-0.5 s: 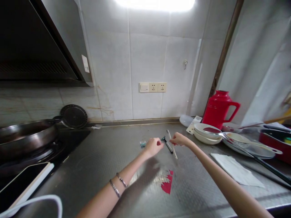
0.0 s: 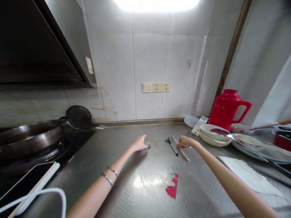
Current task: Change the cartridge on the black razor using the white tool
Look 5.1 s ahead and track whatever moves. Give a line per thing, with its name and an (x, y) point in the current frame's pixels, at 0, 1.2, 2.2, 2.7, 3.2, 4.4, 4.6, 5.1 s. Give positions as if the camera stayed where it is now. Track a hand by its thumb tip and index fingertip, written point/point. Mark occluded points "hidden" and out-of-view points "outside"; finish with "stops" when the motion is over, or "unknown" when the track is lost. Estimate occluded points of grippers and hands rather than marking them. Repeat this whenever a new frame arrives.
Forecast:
white toothbrush-like tool: (181, 150) (174, 152) stops
clear pack with teal razor cartridge: (147, 145) (154, 144) (174, 141) (185, 145) stops
left hand: (147, 147)/(147, 138) (153, 150)/(153, 136) (150, 152)/(149, 139) (133, 145)/(132, 139) (119, 143)/(116, 140) (116, 145)/(115, 143) stops
right hand: (179, 147)/(182, 149) (164, 150)/(159, 136) (179, 149)/(173, 140) (190, 150)/(184, 143) (180, 140)/(179, 132) (161, 146)/(158, 145) stops

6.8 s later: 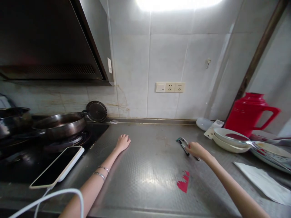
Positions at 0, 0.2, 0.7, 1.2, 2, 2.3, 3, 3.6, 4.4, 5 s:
black and silver razor: (184, 147) (183, 146) (183, 146) (171, 134) (149, 140) (144, 142) (146, 141) stops
white toothbrush-like tool: (187, 144) (187, 144) (187, 144) (187, 144) (187, 144) (187, 144) (190, 146) (191, 148) (153, 144) (152, 145)
left hand: (129, 139)/(128, 137) (129, 139)/(128, 137) (129, 139)/(129, 137) (143, 135)/(142, 137) (151, 139)/(148, 145) (145, 141)/(144, 144) (148, 141)/(145, 143) (140, 137)/(136, 144) (141, 137)/(138, 144) (139, 137)/(136, 145)
right hand: (186, 147)/(189, 152) (185, 149)/(189, 153) (185, 150)/(188, 154) (172, 140)/(174, 145) (156, 144)/(160, 146) (187, 143)/(190, 147) (194, 152)/(198, 156) (193, 151)/(200, 158) (155, 147)/(156, 150) (151, 147)/(154, 149)

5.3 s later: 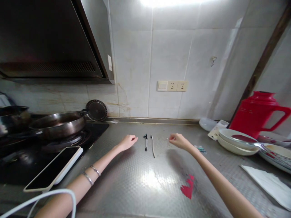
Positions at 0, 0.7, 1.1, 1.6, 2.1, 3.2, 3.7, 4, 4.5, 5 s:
clear pack with teal razor cartridge: (201, 149) (202, 148) (200, 148) (174, 147) (164, 150) (160, 142) stops
left hand: (138, 138)/(135, 144) (143, 139)/(141, 142) (145, 139)/(143, 141) (162, 152)/(160, 139) (165, 158)/(163, 146) (161, 148)/(158, 141) (157, 145)/(154, 135) (143, 140)/(141, 134) (135, 141)/(133, 137) (135, 141)/(134, 138)
right hand: (172, 141)/(170, 142) (209, 153)/(199, 145) (206, 151)/(198, 141) (182, 153)/(172, 138) (171, 156)/(163, 140) (178, 157)/(169, 145) (176, 151)/(170, 141) (170, 147)/(168, 135) (176, 142)/(179, 137) (183, 143)/(178, 140)

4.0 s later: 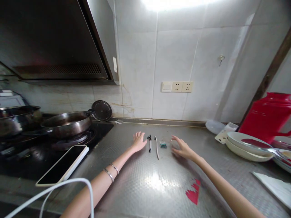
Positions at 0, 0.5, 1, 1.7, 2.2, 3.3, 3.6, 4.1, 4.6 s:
black and silver razor: (150, 144) (150, 144) (150, 144) (150, 144) (151, 142) (150, 130) (147, 128) (145, 133) (145, 134)
left hand: (146, 140)/(145, 135) (138, 142)/(137, 137) (138, 141)/(137, 138) (138, 142)/(137, 138) (150, 142)/(146, 143) (150, 128)/(149, 131) (147, 126)/(147, 128) (146, 129)/(147, 132) (145, 127)/(148, 133)
right hand: (174, 149)/(172, 136) (180, 144)/(183, 139) (188, 146)/(183, 142) stops

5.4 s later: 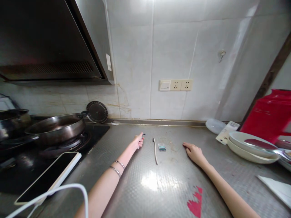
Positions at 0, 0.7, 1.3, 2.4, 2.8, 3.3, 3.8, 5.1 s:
black and silver razor: (140, 140) (141, 139) (142, 134) (149, 137) (150, 137) (151, 128) (150, 128) (155, 129)
white toothbrush-like tool: (155, 151) (155, 151) (155, 151) (155, 149) (159, 135) (171, 117) (165, 123) (168, 123)
left hand: (142, 132)/(143, 139) (142, 130)/(145, 136) (146, 132)/(146, 132) (154, 136)/(150, 134) (157, 136)/(152, 134) (158, 129)/(153, 126) (156, 130)/(151, 128) (159, 132)/(154, 131)
right hand: (188, 149)/(182, 145) (188, 149)/(182, 145) (188, 148)/(182, 145) (155, 152)/(156, 152) (158, 138)/(161, 144) (177, 121)/(171, 120) (171, 123)/(166, 122) (174, 124)/(169, 122)

